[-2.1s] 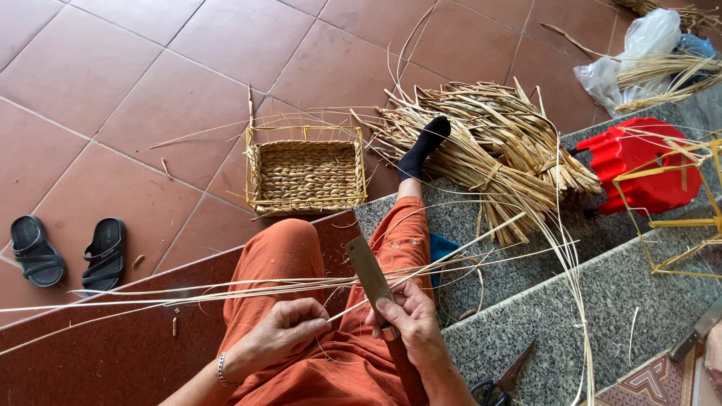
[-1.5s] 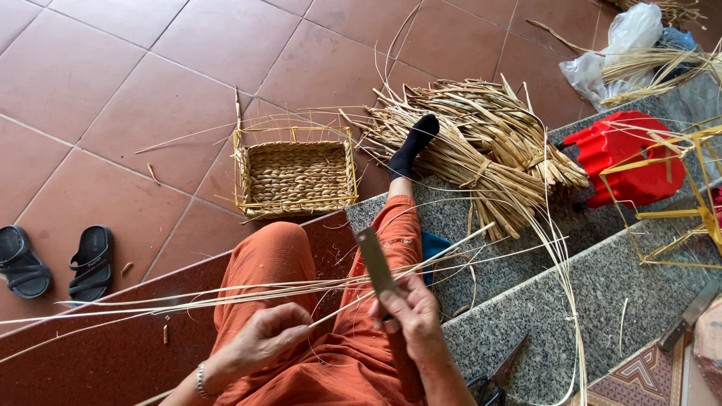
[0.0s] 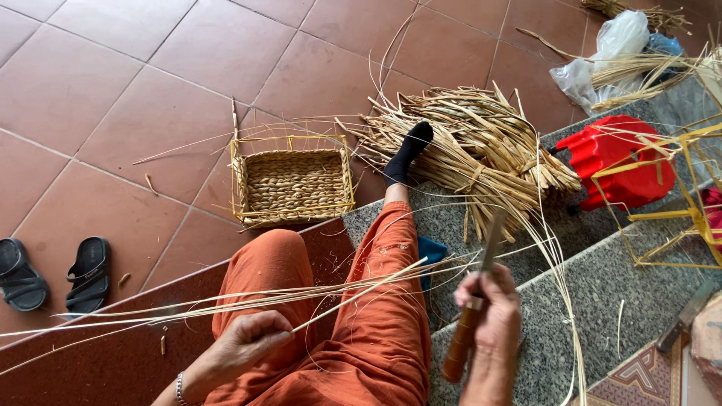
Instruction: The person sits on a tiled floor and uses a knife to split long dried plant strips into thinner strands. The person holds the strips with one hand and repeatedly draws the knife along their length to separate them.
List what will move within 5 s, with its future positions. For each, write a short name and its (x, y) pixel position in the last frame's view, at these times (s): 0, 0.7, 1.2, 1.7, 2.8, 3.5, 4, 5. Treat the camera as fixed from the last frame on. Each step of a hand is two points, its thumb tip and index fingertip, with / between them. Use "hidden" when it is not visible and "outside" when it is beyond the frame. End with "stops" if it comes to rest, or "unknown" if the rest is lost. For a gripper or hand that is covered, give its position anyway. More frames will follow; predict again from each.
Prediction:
wooden-handled knife: (476, 300) (469, 310) (367, 340) (359, 352) (405, 319) (350, 350) (402, 320) (370, 333)
long dried plant strip: (322, 316) (306, 326) (332, 315) (327, 321) (331, 317) (351, 304) (339, 313) (330, 325)
left hand: (286, 336)/(293, 338) (276, 334)/(279, 333) (324, 322)/(322, 318) (324, 328)/(328, 322) (273, 347)/(281, 346) (316, 328)/(318, 332) (286, 344)/(291, 344) (297, 349)/(298, 349)
right hand: (487, 270)/(484, 267) (478, 282)/(477, 262) (360, 322)/(352, 310) (351, 332)/(346, 317) (403, 295)/(402, 285) (341, 329)/(335, 314) (401, 294)/(401, 278) (367, 311)/(365, 304)

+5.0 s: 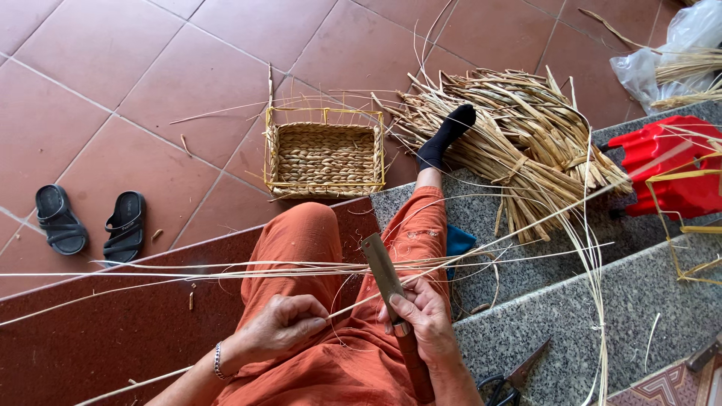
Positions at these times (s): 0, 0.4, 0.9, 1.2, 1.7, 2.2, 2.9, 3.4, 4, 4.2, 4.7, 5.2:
wooden-handled knife: (397, 317) (388, 320) (410, 310) (424, 308) (416, 310) (422, 308) (388, 321) (412, 311) (379, 320) (383, 318) (401, 311) (408, 303)
long dried plant strip: (357, 304) (353, 306) (368, 301) (383, 293) (380, 294) (364, 291) (357, 302) (361, 302) (351, 301) (356, 301) (352, 303) (343, 302)
left hand: (323, 324)/(323, 324) (326, 322)/(327, 323) (319, 327)/(321, 329) (308, 328)/(310, 329) (305, 325)/(305, 327) (300, 318)/(300, 319) (342, 313)/(346, 311) (321, 321)/(324, 322) (335, 314)/(337, 310) (342, 314)/(345, 311) (319, 322)/(321, 320) (307, 319)/(314, 315)
right hand: (395, 295)/(394, 288) (384, 299)/(382, 294) (408, 288)/(409, 283) (423, 284)/(423, 279) (414, 288)/(412, 281) (422, 283)/(420, 278) (383, 298)/(382, 291) (406, 289)/(407, 283) (376, 297)/(377, 290) (379, 298)/(378, 289) (401, 288)/(401, 283) (406, 280)/(408, 278)

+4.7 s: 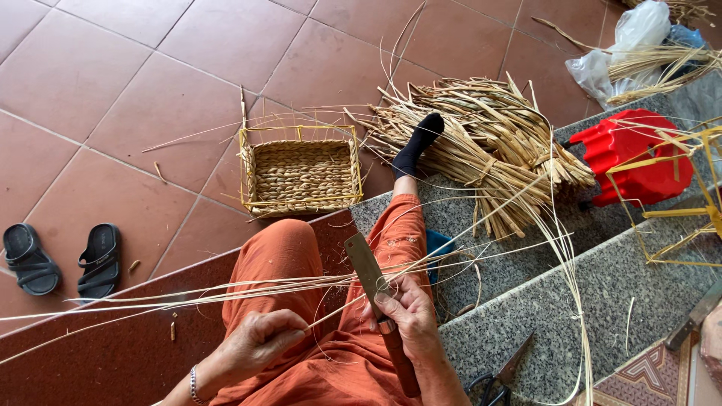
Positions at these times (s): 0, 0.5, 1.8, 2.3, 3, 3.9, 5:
wooden-handled knife: (382, 316) (389, 307) (366, 323) (366, 323) (395, 308) (409, 306) (376, 322)
long dried plant strip: (334, 312) (324, 313) (332, 311) (323, 313) (315, 320) (323, 318) (335, 317)
left hand: (301, 335)/(304, 333) (290, 334)/(297, 329) (316, 325)/(318, 324) (302, 329)/(305, 331) (278, 340)/(284, 342) (289, 338)/(294, 341) (318, 332)/(318, 332)
right hand: (381, 293)/(380, 288) (385, 285)/(387, 282) (359, 304)/(356, 298) (365, 302)/(364, 291) (393, 285)/(395, 280) (403, 287)/(404, 279) (370, 304)/(366, 302)

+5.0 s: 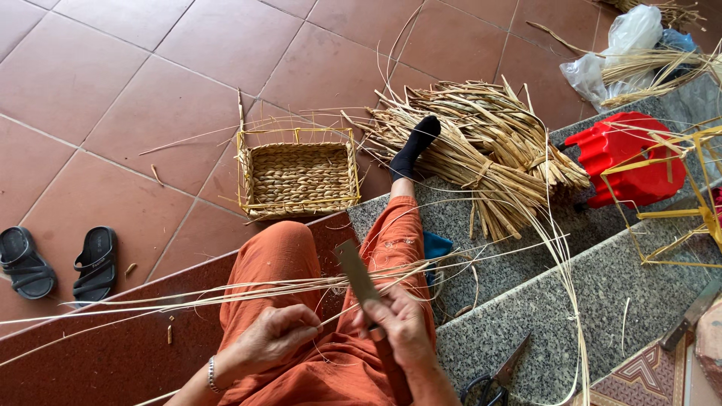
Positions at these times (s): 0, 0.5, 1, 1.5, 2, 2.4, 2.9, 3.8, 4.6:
wooden-handled knife: (373, 321) (376, 323) (431, 301) (393, 340) (512, 289) (409, 322) (423, 306) (362, 338) (368, 330)
long dried plant strip: (333, 317) (325, 319) (315, 322) (339, 309) (281, 334) (304, 314) (318, 318) (325, 322) (330, 317)
left hand: (315, 331)/(316, 331) (301, 336)/(305, 338) (284, 339)/(288, 340) (330, 319)/(333, 313) (226, 348)/(230, 352) (280, 330)/(282, 331) (273, 344)/(280, 341) (302, 341)/(309, 342) (302, 339)/(308, 344)
right hand: (367, 304)/(364, 301) (368, 303)/(366, 300) (435, 282)/(431, 279) (389, 316)/(382, 291) (531, 260)/(523, 255) (406, 299)/(397, 274) (425, 281)/(419, 264) (358, 316)/(356, 306) (362, 311)/(360, 303)

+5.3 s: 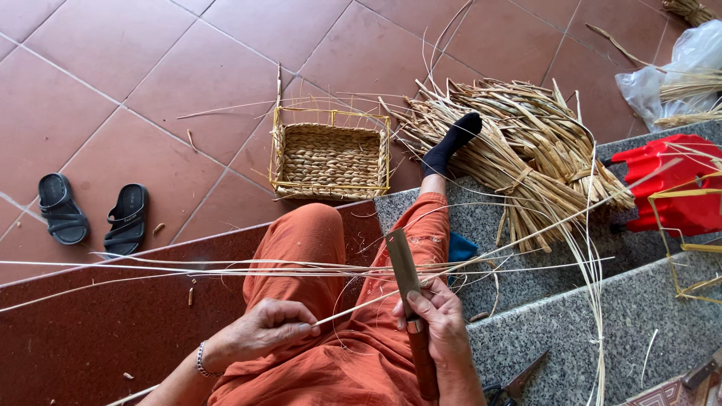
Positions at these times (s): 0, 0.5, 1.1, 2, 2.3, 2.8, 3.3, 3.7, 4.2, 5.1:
wooden-handled knife: (413, 316) (371, 332) (405, 316) (370, 331) (393, 323) (419, 310) (372, 328) (395, 319) (402, 318) (369, 328)
long dried plant strip: (359, 307) (379, 297) (364, 305) (376, 296) (358, 307) (358, 304) (349, 307) (355, 306) (349, 297) (351, 307)
left hand: (310, 328)/(318, 333) (341, 321)/(346, 323) (319, 327)/(325, 331) (337, 318)/(344, 318) (325, 324)/(330, 329) (303, 327)/(309, 332) (341, 315)/(344, 312) (326, 322)/(329, 322) (313, 319)/(316, 318) (343, 317)/(347, 310)
right hand: (411, 292)/(408, 288) (367, 312)/(361, 308) (405, 293)/(404, 292) (369, 308)/(364, 303) (390, 302)/(386, 298) (416, 287)/(414, 288) (370, 306)/(365, 303) (394, 297)/(392, 295) (399, 296)/(395, 287) (365, 306)/(363, 299)

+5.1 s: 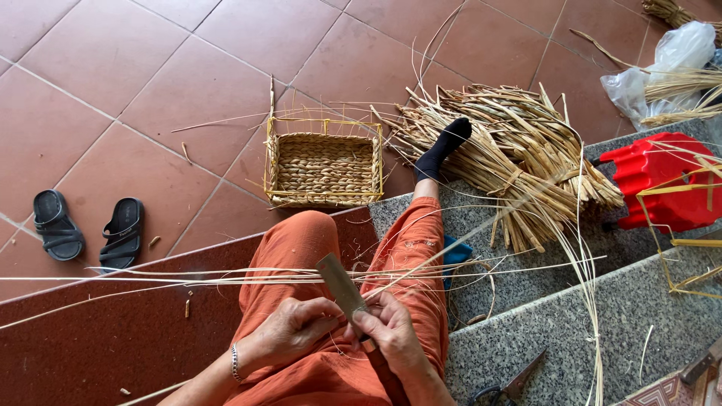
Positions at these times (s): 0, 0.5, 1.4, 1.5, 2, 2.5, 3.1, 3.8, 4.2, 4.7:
wooden-handled knife: (363, 334) (383, 322) (371, 331) (376, 327) (360, 338) (387, 323) (371, 331) (408, 313) (458, 302) (388, 333)
long dried plant strip: (344, 314) (345, 311) (345, 313) (345, 314) (336, 320) (342, 314) (344, 312) (332, 316) (322, 314) (351, 303)
left hand: (337, 324)/(341, 316) (319, 330)/(325, 326) (338, 325)/(341, 322) (334, 327)/(338, 327) (332, 325)/(336, 320) (317, 333)/(321, 331) (333, 324)/(338, 321) (301, 334)/(307, 332) (287, 330)/(295, 328) (341, 312)/(343, 306)
right hand: (359, 312)/(356, 305) (383, 301)/(382, 295) (364, 310)/(361, 305) (377, 304)/(375, 301) (357, 315)/(355, 308) (388, 299)/(387, 297) (369, 308)/(368, 302) (408, 291)/(408, 286) (466, 278)/(465, 273) (384, 306)/(372, 290)

